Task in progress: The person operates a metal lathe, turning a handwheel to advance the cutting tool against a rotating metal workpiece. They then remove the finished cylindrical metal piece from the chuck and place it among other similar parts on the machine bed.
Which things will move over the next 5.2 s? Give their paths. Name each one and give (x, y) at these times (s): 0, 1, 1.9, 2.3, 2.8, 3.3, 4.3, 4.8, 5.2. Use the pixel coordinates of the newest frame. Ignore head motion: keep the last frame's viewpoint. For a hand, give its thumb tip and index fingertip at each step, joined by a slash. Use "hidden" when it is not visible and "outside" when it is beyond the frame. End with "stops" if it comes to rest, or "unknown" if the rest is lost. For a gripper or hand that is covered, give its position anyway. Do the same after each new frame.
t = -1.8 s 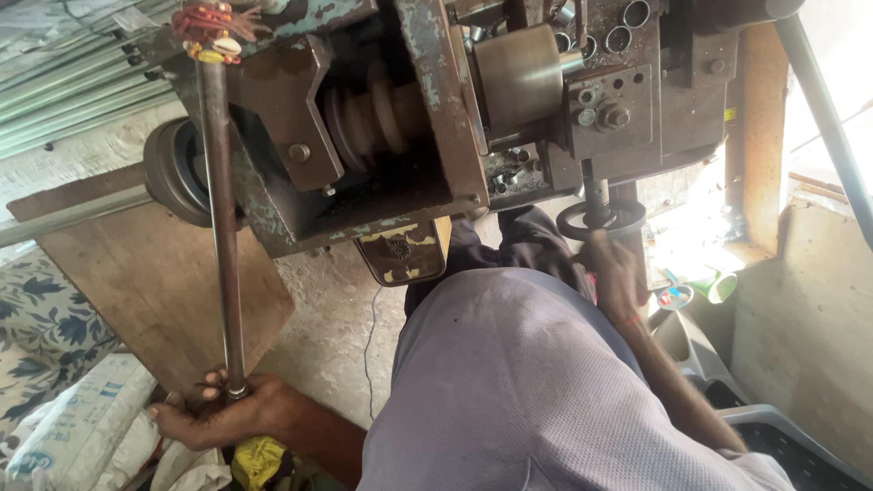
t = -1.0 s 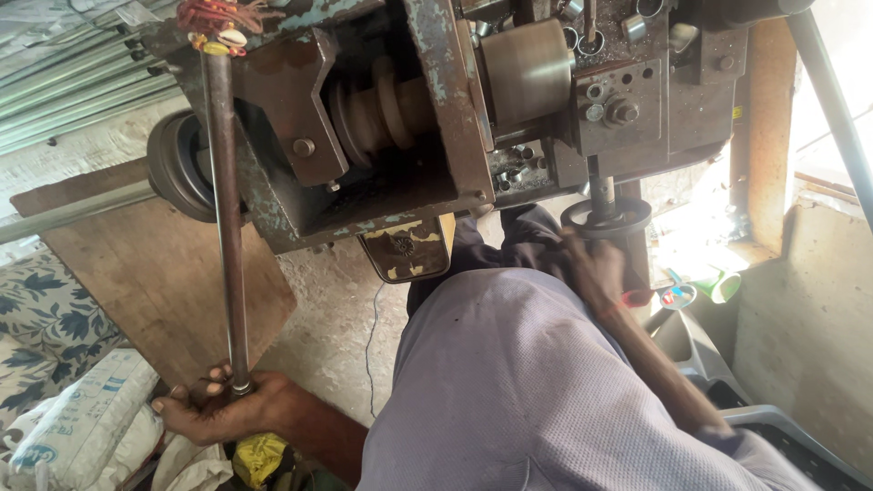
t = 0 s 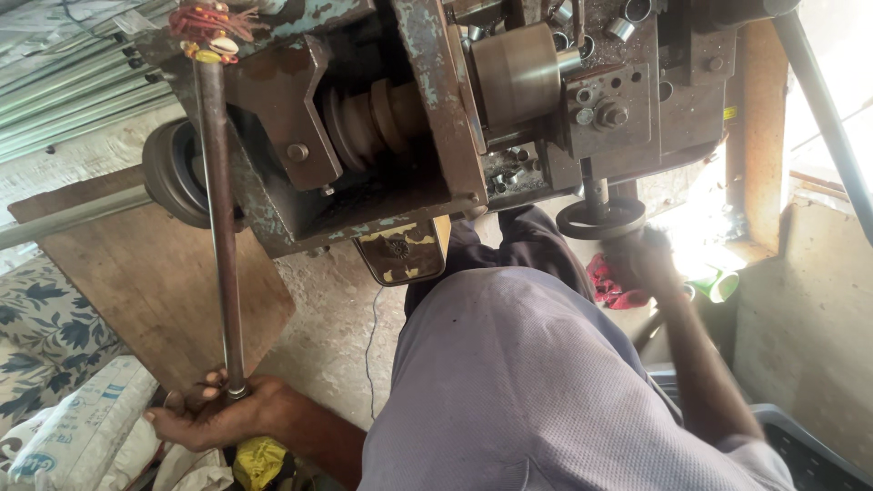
right hand: (615, 237)/(610, 219) (578, 237)/(582, 239) (559, 242)/(560, 236) (569, 237)/(564, 241) (651, 210)/(614, 217) (593, 244)/(588, 231) (573, 237)/(563, 244) (653, 219)/(605, 236) (566, 237)/(570, 235)

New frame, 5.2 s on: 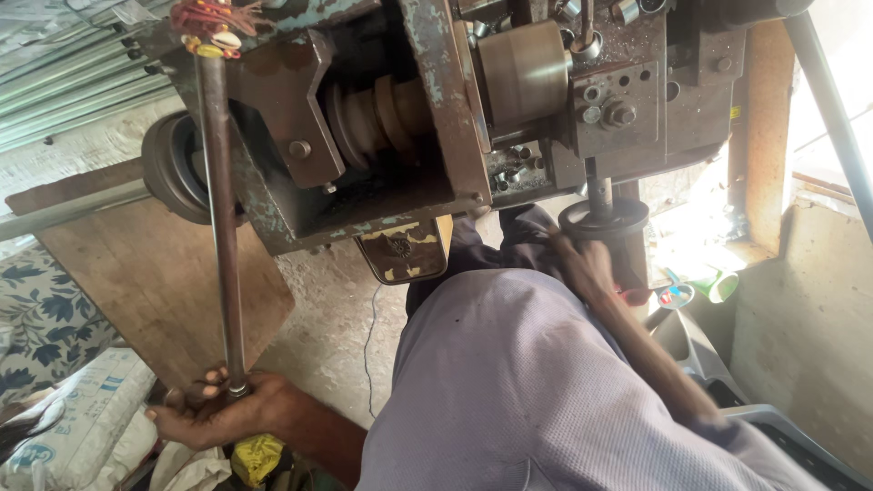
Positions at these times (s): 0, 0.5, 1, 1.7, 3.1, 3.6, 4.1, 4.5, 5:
right hand: (565, 233)/(569, 230) (568, 222)/(566, 221) (597, 244)/(590, 227) (657, 211)/(613, 213) (599, 221)/(590, 214) (647, 212)/(604, 218) (557, 218)/(560, 222) (564, 230)/(570, 231) (613, 231)/(608, 222)

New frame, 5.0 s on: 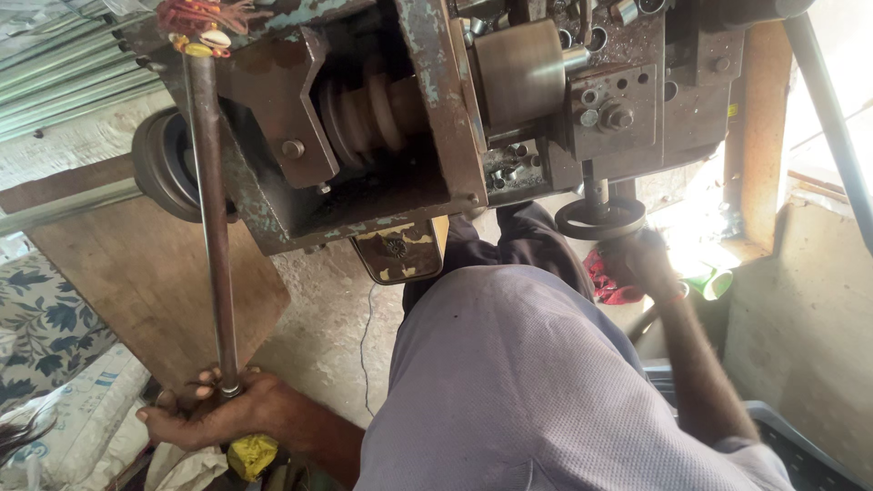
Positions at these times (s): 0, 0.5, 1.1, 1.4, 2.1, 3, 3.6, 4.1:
right hand: (614, 232)/(610, 223) (634, 218)/(600, 242) (560, 225)/(564, 234) (590, 249)/(587, 241) (622, 233)/(622, 218) (627, 228)/(605, 235) (572, 234)/(572, 228) (609, 233)/(601, 235)

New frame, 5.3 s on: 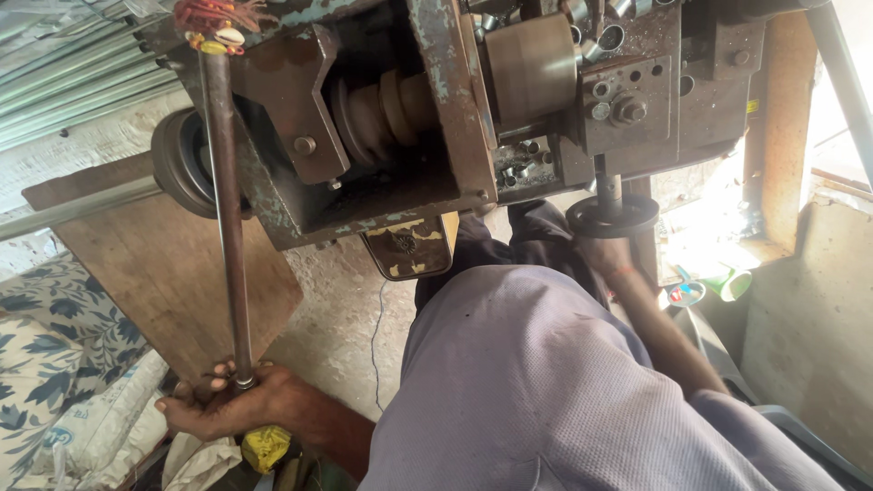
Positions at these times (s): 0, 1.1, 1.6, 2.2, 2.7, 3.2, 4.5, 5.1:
right hand: (574, 210)/(577, 212) (579, 228)/(576, 215) (631, 220)/(649, 209) (624, 241)/(625, 234) (609, 216)/(612, 229) (567, 233)/(569, 224) (580, 247)/(576, 241) (628, 235)/(621, 221)

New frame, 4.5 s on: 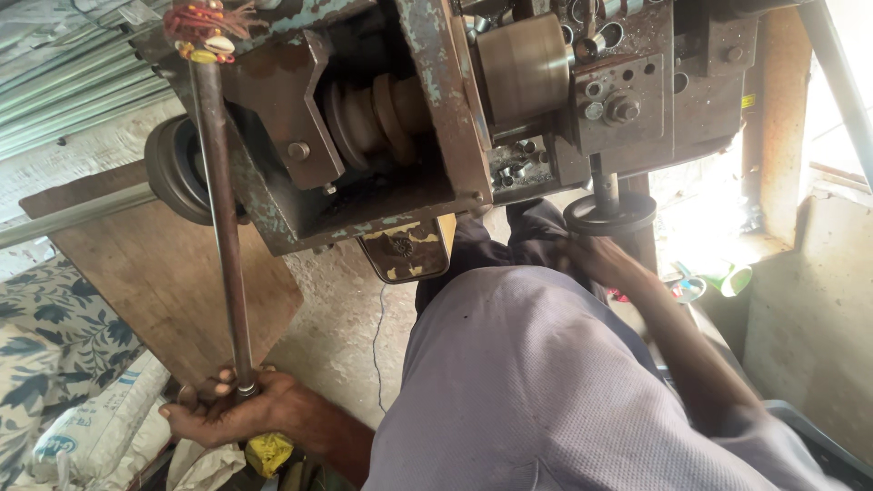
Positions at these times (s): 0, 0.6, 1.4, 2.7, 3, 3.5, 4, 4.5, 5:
right hand: (578, 245)/(574, 240) (626, 233)/(618, 219) (653, 214)/(622, 224) (611, 227)/(600, 215) (633, 220)/(606, 238) (667, 212)/(629, 234) (625, 248)/(614, 241) (569, 230)/(576, 220) (595, 233)/(586, 244)

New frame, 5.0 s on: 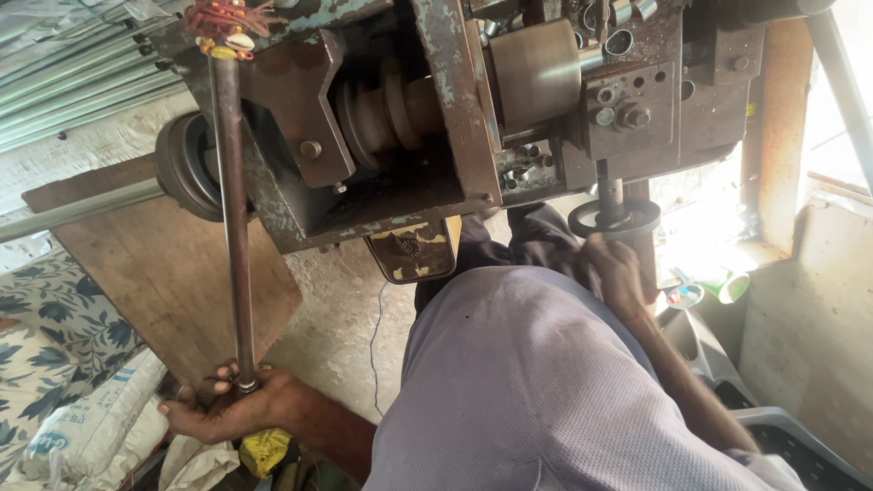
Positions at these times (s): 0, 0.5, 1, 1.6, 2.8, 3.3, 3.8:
right hand: (597, 236)/(587, 247) (682, 210)/(630, 235) (631, 212)/(624, 219) (576, 240)/(574, 213) (572, 225)/(579, 240) (582, 224)/(585, 218) (632, 228)/(620, 221)

